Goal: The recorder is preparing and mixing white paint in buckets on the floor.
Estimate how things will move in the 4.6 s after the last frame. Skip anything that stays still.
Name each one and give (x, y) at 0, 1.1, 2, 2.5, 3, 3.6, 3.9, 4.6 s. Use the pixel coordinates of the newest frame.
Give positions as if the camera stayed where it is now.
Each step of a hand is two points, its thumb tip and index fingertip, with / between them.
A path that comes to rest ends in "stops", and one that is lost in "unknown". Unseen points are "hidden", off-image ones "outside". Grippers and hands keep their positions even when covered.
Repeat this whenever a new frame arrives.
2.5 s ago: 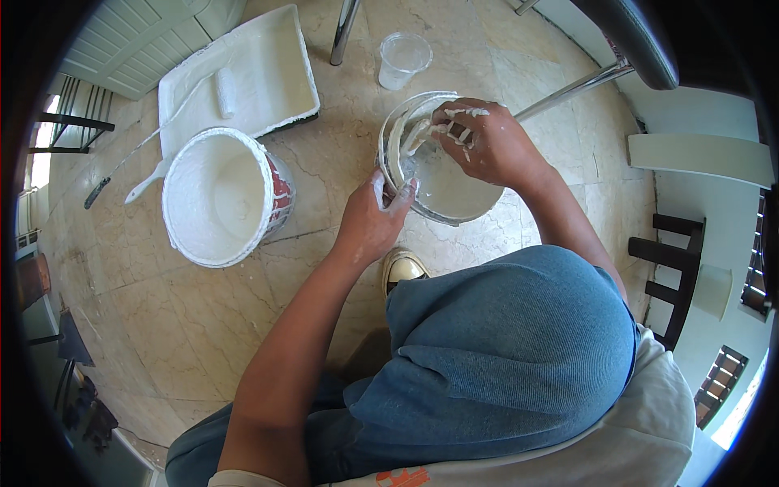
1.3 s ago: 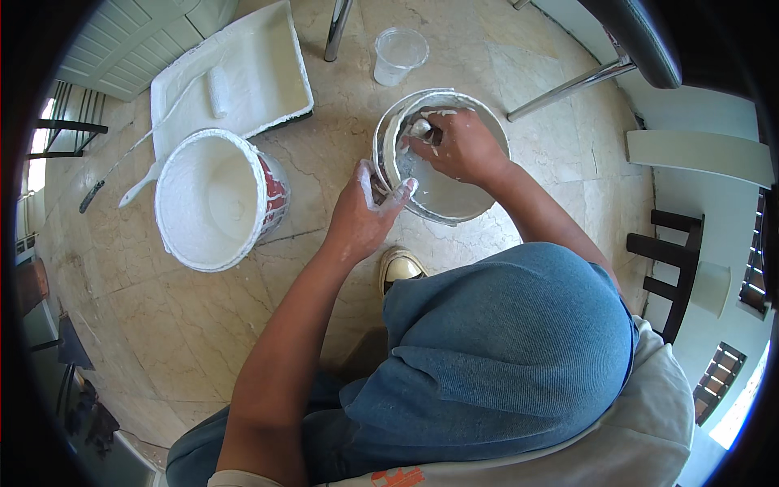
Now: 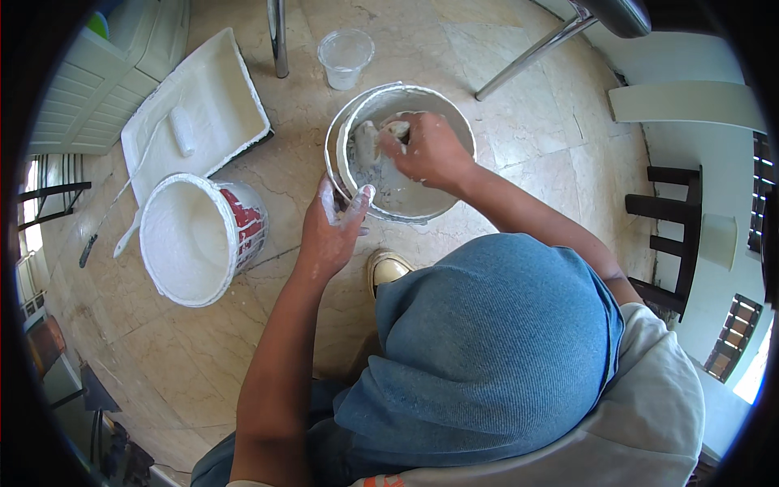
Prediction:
white paint bucket with red label: (201, 239) (201, 239) (191, 254) (111, 249) (139, 190) (218, 167) (225, 160) (221, 157)
paint-coated grayish mixing bucket: (404, 153) (287, 239) stops
paint-covered wooden-handled brush: (380, 136) (317, 195) stops
left hand: (369, 189)/(356, 178) (152, 256)/(140, 256) (152, 273)/(150, 261) (87, 283)/(80, 276) (71, 246)/(67, 229) (167, 257)/(135, 233) (183, 259)/(148, 237) (173, 271)/(143, 257)
right hand: (386, 140)/(392, 133) (456, 132)/(461, 120) (377, 188)/(378, 157) (371, 195)/(370, 163) (256, 131)/(267, 67) (327, 134)/(322, 74) (342, 130)/(332, 80) (348, 128)/(337, 80)

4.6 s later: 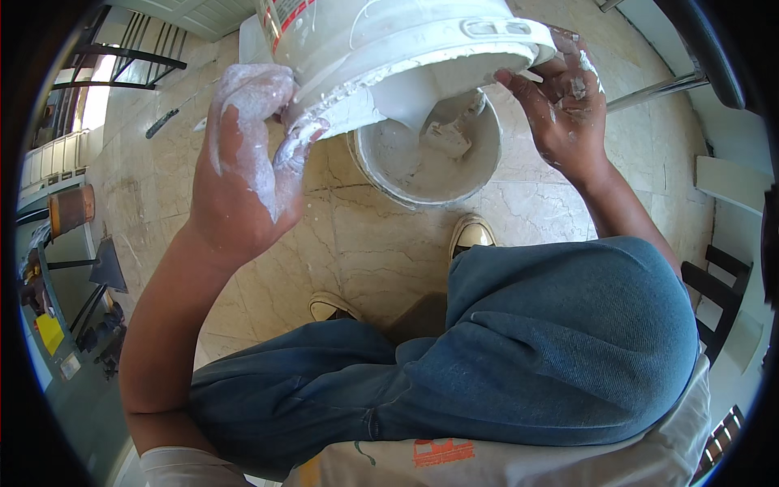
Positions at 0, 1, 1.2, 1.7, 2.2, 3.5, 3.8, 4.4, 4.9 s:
white paint bucket with red label: (399, 51) (363, 52) (356, 56) (349, 64) (339, 80) (206, 154) (235, 156) (267, 144) (267, 144)
paint-coated grayish mixing bucket: (428, 156) (428, 156) (428, 156) (428, 156) (428, 156) (428, 156) (428, 156) (428, 156) (420, 137)
paint-covered wooden-handled brush: (453, 133) (453, 133) (453, 133) (453, 133) (453, 133) (453, 133) (429, 134) (426, 129) (408, 121)
left hand: (301, 129)/(298, 85) (250, 137)/(225, 97) (244, 144)/(220, 107) (231, 165)/(203, 127) (225, 184)/(201, 153) (132, 179)/(135, 160) (183, 185)/(185, 177) (217, 175)/(212, 170) (375, 171)/(357, 167)
right hand: (510, 83)/(516, 40) (478, 82)/(479, 38) (472, 86)/(473, 44) (467, 97)/(468, 50) (464, 111)/(467, 58) (440, 116)/(431, 88) (461, 136)/(453, 130) (468, 146)/(466, 143) (432, 144)/(447, 147)

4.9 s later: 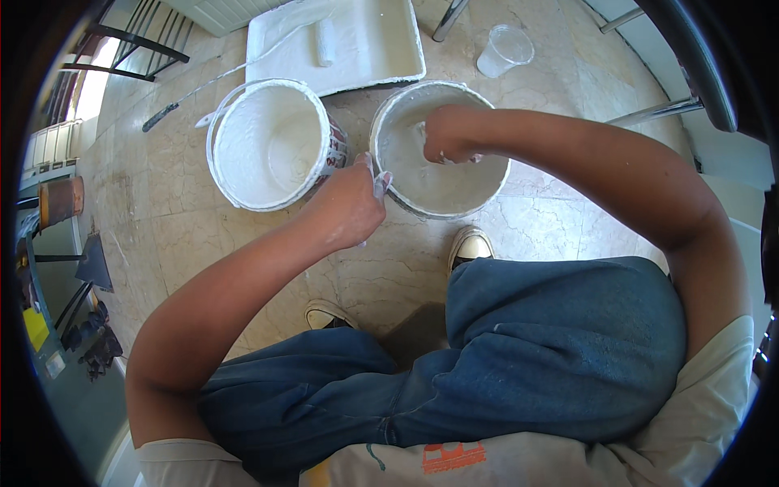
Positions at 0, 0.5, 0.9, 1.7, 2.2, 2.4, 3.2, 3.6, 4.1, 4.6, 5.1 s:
paint-coated grayish mixing bucket: (439, 149) (443, 148) (444, 148) (442, 149) (440, 148) (442, 150) (446, 154) (439, 71) (216, 44) (168, 80) (218, 94)
paint-covered wooden-handled brush: (420, 131) (399, 154) (405, 127) (398, 136) (417, 124) (421, 128) (440, 142) (422, 43) (222, 47) (257, 13) (234, 87)
left hand: (388, 179)/(367, 174) (389, 177)/(379, 181) (392, 176)/(377, 177) (391, 172)/(377, 169) (392, 172)/(375, 175) (393, 173)/(377, 173) (404, 162)/(387, 154) (336, 80)/(330, 69) (164, 108)/(139, 115) (150, 124)/(127, 128) (162, 143)/(142, 134)
right hand: (443, 156)/(456, 159) (433, 176)/(438, 173) (445, 153)/(441, 163) (430, 172)/(437, 168) (458, 161)/(458, 158) (473, 188)/(466, 184) (497, 173)/(493, 172) (515, 108)/(502, 99) (294, 85)/(289, 70) (278, 29)/(318, 38) (251, 130)/(277, 113)

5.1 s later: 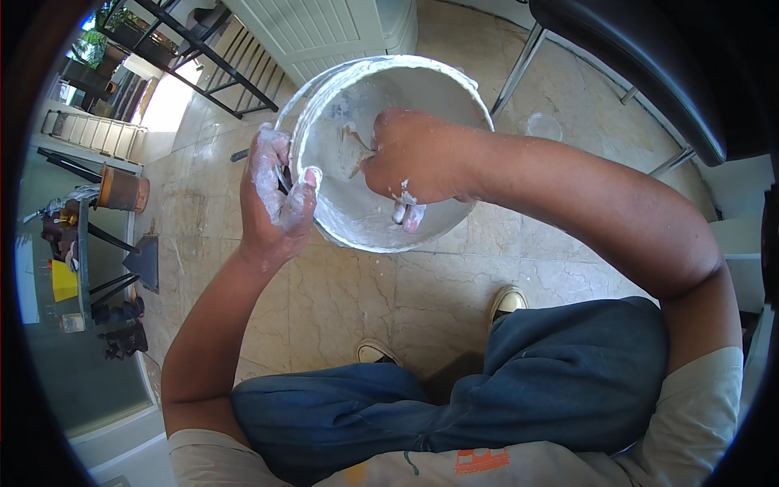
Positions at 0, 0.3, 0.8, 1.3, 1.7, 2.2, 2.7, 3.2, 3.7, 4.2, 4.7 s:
paint-coated grayish mixing bucket: (389, 153) (366, 150) (351, 151) (348, 151) (336, 151) (340, 160) (335, 197) (326, 214) (324, 204) (301, 196) (309, 197)
paint-covered wooden-handled brush: (357, 149) (365, 130) (306, 155) (309, 137) (322, 147) (327, 156) hidden hidden hidden hidden hidden
left hand: (313, 170)/(293, 158) (288, 165)/(276, 148) (284, 125)/(267, 138) (277, 135)/(264, 150) (281, 134)/(260, 150) (305, 137)/(275, 144) (304, 160)/(272, 158) (309, 166)/(282, 157) (305, 152)/(282, 140) (272, 155)/(249, 138) (289, 171)/(257, 162)
right hand: (373, 180)/(385, 173) (393, 174)/(406, 176) (356, 193)/(358, 182) (333, 185)/(343, 176) (367, 175)/(369, 162) (376, 182)/(370, 173) (377, 163)/(385, 164) (352, 178)/(357, 173) (364, 182)/(365, 176) (415, 172)/(429, 170) (420, 169)/(418, 154)

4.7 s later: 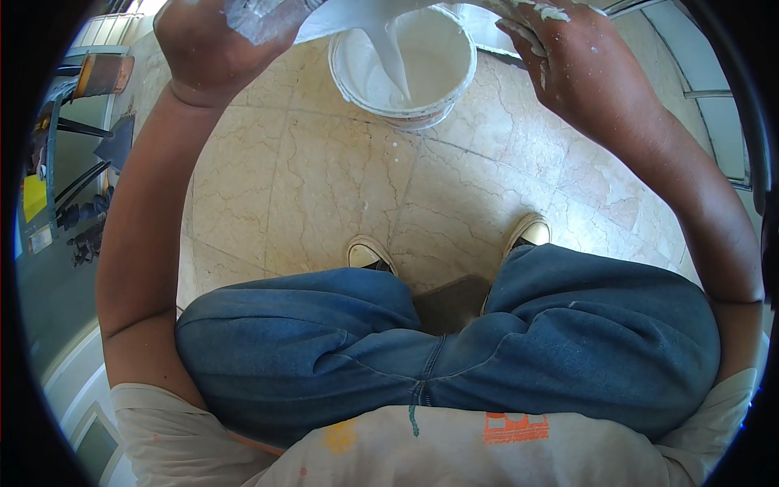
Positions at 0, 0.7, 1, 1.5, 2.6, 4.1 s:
paint-coated grayish mixing bucket: (359, 12) outside outside outside outside outside
paint-covered wooden-handled brush: hidden hidden hidden (446, 2) outside hidden
right hand: (523, 37)/(522, 21) (513, 9)/(516, 2) (505, 19)/(514, 18) (506, 44)/(504, 30) (531, 29)/(524, 0) outside

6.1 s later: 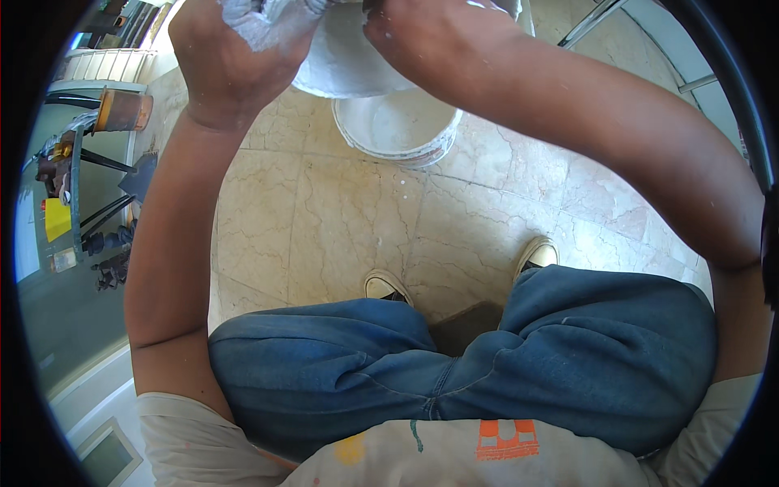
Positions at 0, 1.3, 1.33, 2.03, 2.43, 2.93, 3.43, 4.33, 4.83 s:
paint-coated grayish mixing bucket: (353, 51) (347, 50) (349, 49) (351, 50) (354, 49) (349, 50) (368, 55) (344, 43) (367, 35)
paint-covered wooden-handled brush: hidden (350, 21) (352, 14) hidden hidden (356, 25) (383, 96) (370, 91) (362, 79)
left hand: outside (299, 5)/outside (305, 2)/outside (293, 17)/outside (298, 9)/outside (304, 15)/outside (313, 15)/outside (307, 21)/outside (312, 30)/outside
right hand: (410, 43)/(414, 40) (430, 51)/(402, 30) (421, 45)/(396, 25) (410, 60)/(389, 43) (392, 50)/(392, 48) (434, 61)/(417, 43) (472, 117)/(433, 85) (458, 112)/(431, 89) (440, 106)/(422, 86)

